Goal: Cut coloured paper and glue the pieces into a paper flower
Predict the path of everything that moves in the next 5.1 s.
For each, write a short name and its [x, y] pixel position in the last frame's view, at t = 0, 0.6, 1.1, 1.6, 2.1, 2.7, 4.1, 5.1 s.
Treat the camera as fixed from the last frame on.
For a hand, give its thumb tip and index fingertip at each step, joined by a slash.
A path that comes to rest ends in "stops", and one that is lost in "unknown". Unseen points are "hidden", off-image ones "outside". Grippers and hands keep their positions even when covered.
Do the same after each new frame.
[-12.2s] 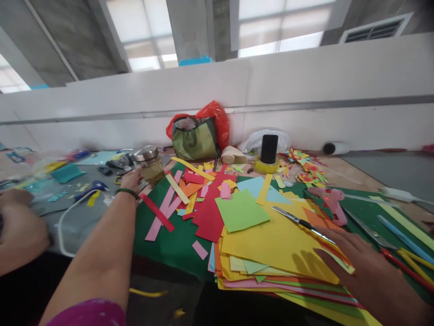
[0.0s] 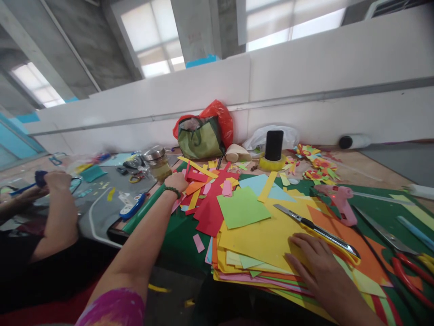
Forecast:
long red paper strip: [184, 176] [177, 178] [190, 175] [198, 171] [176, 189] stops
small orange paper piece: hidden hidden hidden hidden [237, 192] [247, 185] [238, 195] [241, 198]
left hand: [185, 183]/[183, 181] [175, 176]/[176, 176] [189, 176]/[190, 178] [188, 182]/[192, 182] [247, 181]/[243, 187] [244, 188]/[238, 188] [245, 190]/[248, 200] [250, 198]/[249, 205]
right hand: [288, 254]/[288, 241] [288, 254]/[286, 242] [234, 207]/[240, 212] [211, 167]/[211, 169] [245, 185]/[248, 184] [253, 183]/[256, 184] [249, 193]/[247, 189] [250, 193]/[254, 190]

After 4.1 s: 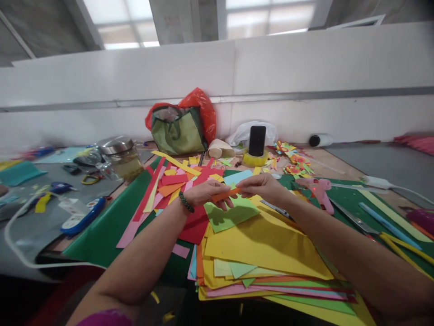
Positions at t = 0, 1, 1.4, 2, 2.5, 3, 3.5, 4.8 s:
small orange paper piece: [225, 194] [229, 196] [230, 197] [228, 203] [228, 200] [230, 199] [234, 195] [234, 197]
left hand: [234, 187]/[235, 198] [239, 196]/[237, 204] [237, 196]/[236, 203] [242, 198]/[239, 203] [244, 199]/[236, 202] [242, 196]/[237, 201] stops
right hand: [238, 191]/[235, 186] [239, 190]/[242, 187] [240, 190]/[242, 186] [236, 195]/[239, 193] [235, 193]/[240, 191] [236, 191]/[240, 190] [236, 192]/[240, 189] [238, 194]/[243, 192]

